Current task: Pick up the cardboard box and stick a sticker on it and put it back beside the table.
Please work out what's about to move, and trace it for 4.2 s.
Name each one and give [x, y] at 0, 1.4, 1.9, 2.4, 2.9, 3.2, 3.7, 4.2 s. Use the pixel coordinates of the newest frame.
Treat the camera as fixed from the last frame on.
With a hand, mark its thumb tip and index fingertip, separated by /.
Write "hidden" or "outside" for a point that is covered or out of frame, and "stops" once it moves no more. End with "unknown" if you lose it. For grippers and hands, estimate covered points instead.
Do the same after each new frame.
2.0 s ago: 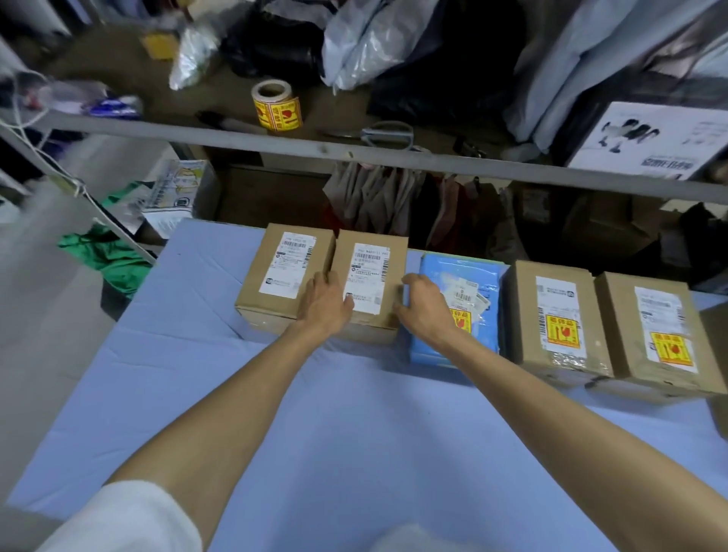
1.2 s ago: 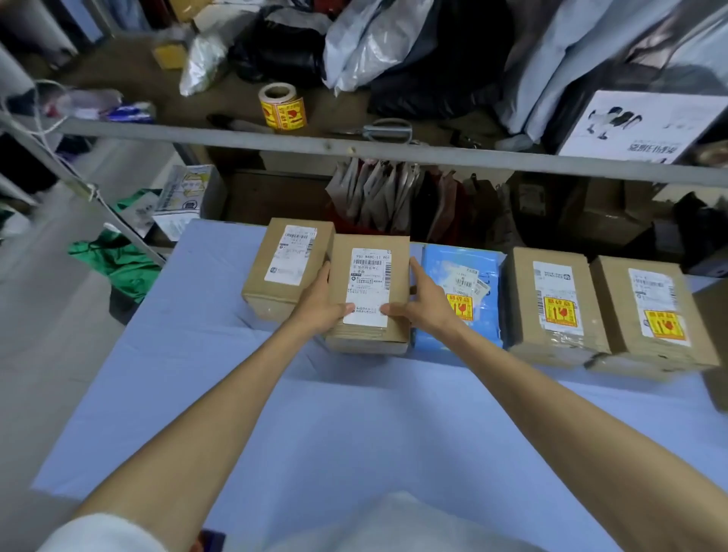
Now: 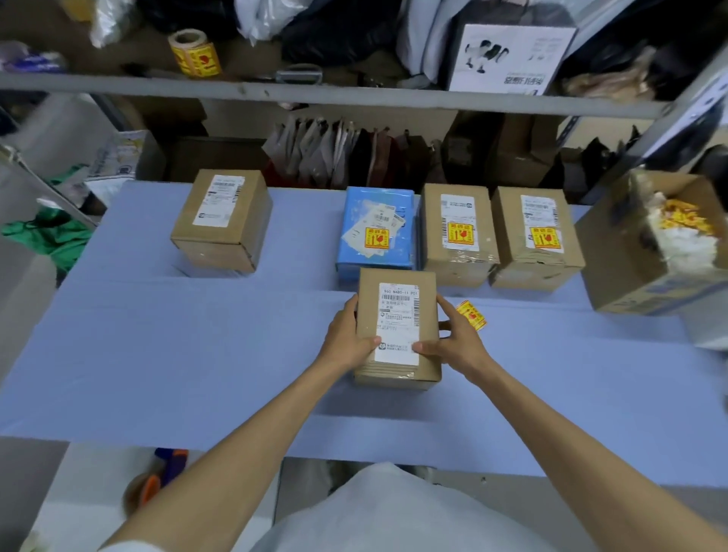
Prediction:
yellow and red fragile sticker: [471, 315] [472, 310] [436, 283] [426, 268] [427, 266] [419, 277] [413, 278] [391, 276]
left hand: [383, 337]/[368, 296] [389, 329]/[361, 295] [428, 269]/[426, 269] [404, 267]/[406, 269] [410, 270]/[412, 273] [414, 266]/[418, 271] [412, 257]/[406, 272] [380, 266]/[385, 263]
right hand: [411, 346]/[433, 294] [469, 311]/[478, 308] [426, 283]/[430, 277] [422, 269]/[421, 264] [424, 270]/[425, 263] [420, 264]/[416, 268] [421, 265]/[414, 270] [437, 261]/[433, 267]

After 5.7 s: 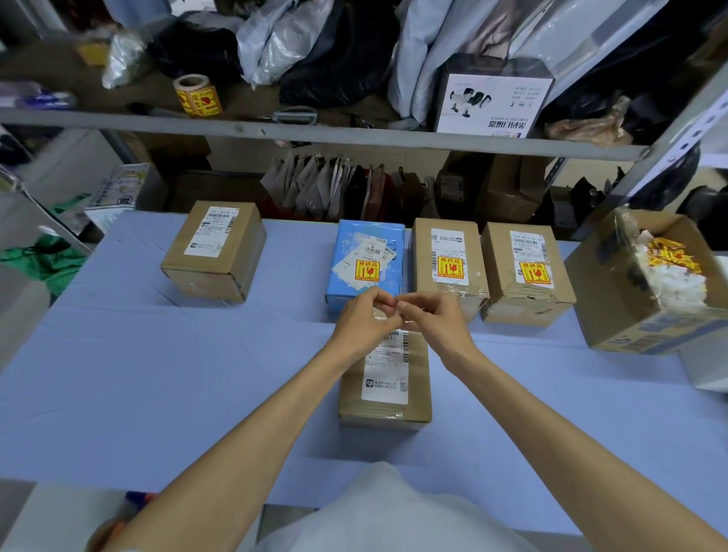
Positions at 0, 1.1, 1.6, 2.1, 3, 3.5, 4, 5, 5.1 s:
yellow and red fragile sticker: [383, 313] [393, 310] [394, 286] [394, 296] [385, 343] [384, 367] [389, 374] stops
left hand: [405, 310]/[396, 301] [395, 327]/[380, 302] [391, 292]/[385, 301] [392, 315]/[396, 311] [383, 335]/[380, 333] [373, 359]/[369, 353] [380, 376]/[374, 363] [381, 356]/[358, 362] [379, 351]/[357, 360]
right hand: [401, 303]/[397, 299] [426, 319]/[423, 313] [423, 307]/[418, 303] [411, 299]/[413, 303] [392, 341]/[408, 318] [395, 367]/[409, 350] [395, 381]/[411, 353] [394, 360]/[415, 357] [383, 366]/[413, 358]

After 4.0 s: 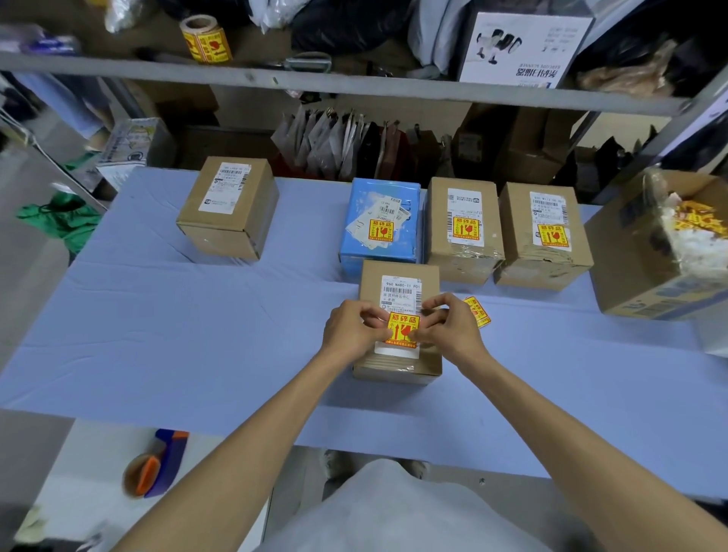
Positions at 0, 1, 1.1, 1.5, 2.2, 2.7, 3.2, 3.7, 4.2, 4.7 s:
white sticker backing paper: hidden hidden hidden hidden [398, 270] [424, 258] [447, 248] [460, 247] [533, 253] [679, 273]
left hand: [393, 332]/[387, 319] [394, 313]/[371, 318] [392, 308]/[370, 316] [386, 312]/[374, 313] [397, 267]/[407, 271] [426, 256]/[422, 258] [445, 243]/[443, 245] [464, 251]/[457, 240] [527, 263]/[526, 237] [627, 260]/[631, 249]
right hand: [407, 337]/[424, 311] [407, 317]/[427, 314] [396, 323]/[425, 316] [402, 316]/[422, 316] [394, 282]/[392, 264] [425, 262]/[426, 255] [446, 248]/[447, 246] [464, 251]/[465, 247] [531, 252]/[533, 255] [678, 274]/[675, 267]

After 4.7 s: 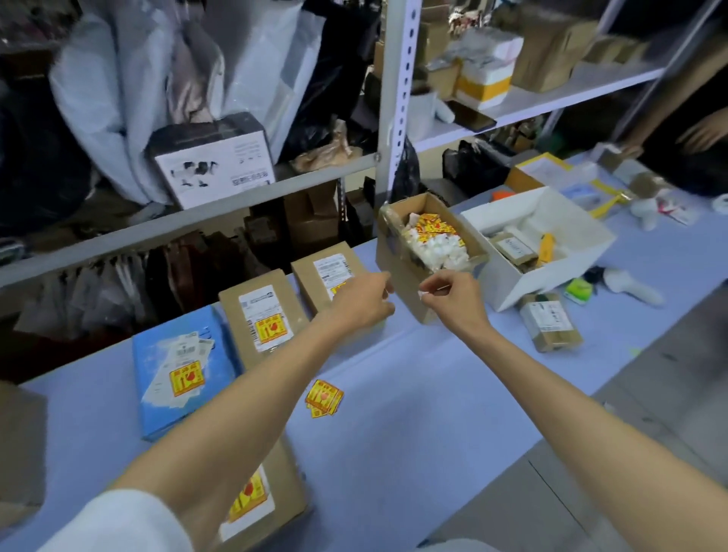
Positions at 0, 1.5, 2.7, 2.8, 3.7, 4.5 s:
cardboard box with shipping label: [253, 492] [237, 477] [52, 509] [40, 482] [69, 416] [75, 421]
cardboard box with shipping label: [18, 450] [18, 450] [18, 450] [18, 450] [18, 450] outside
yellow and red fragile sticker: [247, 496] [243, 493] [48, 522] [32, 495] [64, 430] [66, 429]
left hand: [390, 302]/[390, 289] [203, 467]/[176, 455] [18, 537]/outside [8, 509]/outside [49, 438]/[8, 408] outside
right hand: [424, 296]/[420, 292] [257, 431]/[258, 412] [52, 517]/[88, 461] [37, 490]/[74, 439] [70, 428]/[89, 392] outside

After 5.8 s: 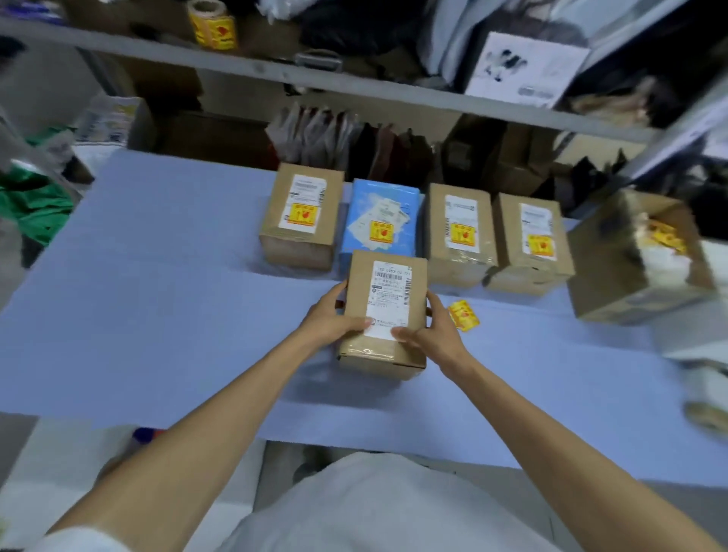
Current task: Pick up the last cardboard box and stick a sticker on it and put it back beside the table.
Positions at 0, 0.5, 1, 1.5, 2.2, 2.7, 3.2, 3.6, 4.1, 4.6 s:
cardboard box with shipping label: [386, 312] [418, 320] [414, 320] [414, 320] [426, 320] [425, 329] stops
yellow and red fragile sticker: [463, 315] [463, 315] [459, 313] [464, 308] [470, 293] [447, 266] [449, 262] stops
left hand: [376, 327]/[358, 280] [411, 329]/[380, 298] [408, 317]/[377, 292] [409, 317]/[377, 291] [433, 289]/[422, 265] [440, 266]/[436, 266] [429, 253]/[431, 257] stops
right hand: [393, 332]/[416, 291] [430, 336]/[447, 301] [461, 315]/[475, 312] [462, 314]/[480, 305] [468, 302]/[472, 297] [448, 267]/[459, 264] [448, 260]/[452, 254] [453, 262]/[456, 255] stops

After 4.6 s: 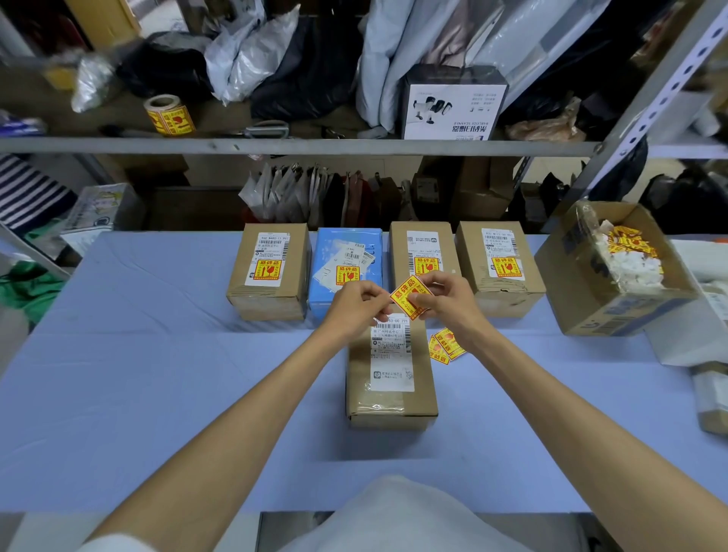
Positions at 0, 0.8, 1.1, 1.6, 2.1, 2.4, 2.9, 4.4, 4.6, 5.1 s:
yellow and red fragile sticker: [412, 297] [403, 307] [400, 305] [399, 298] [391, 303] [392, 301] [373, 304] [395, 308] [395, 309] [394, 319]
left hand: [388, 293]/[391, 299] [395, 294]/[399, 300] [398, 295]/[401, 301] [393, 289]/[396, 299] [384, 292]/[385, 295] [412, 292]/[400, 301] [369, 297]/[383, 306] [394, 301]/[387, 299] [392, 303]/[386, 300] [383, 318]/[381, 308]
right hand: [409, 296]/[413, 288] [406, 294]/[397, 297] [405, 298]/[396, 296] [410, 289]/[407, 296] [410, 292]/[406, 297] [410, 292]/[405, 296] [430, 294]/[426, 296] [413, 303]/[414, 302] [408, 307]/[409, 308] [408, 318]/[406, 318]

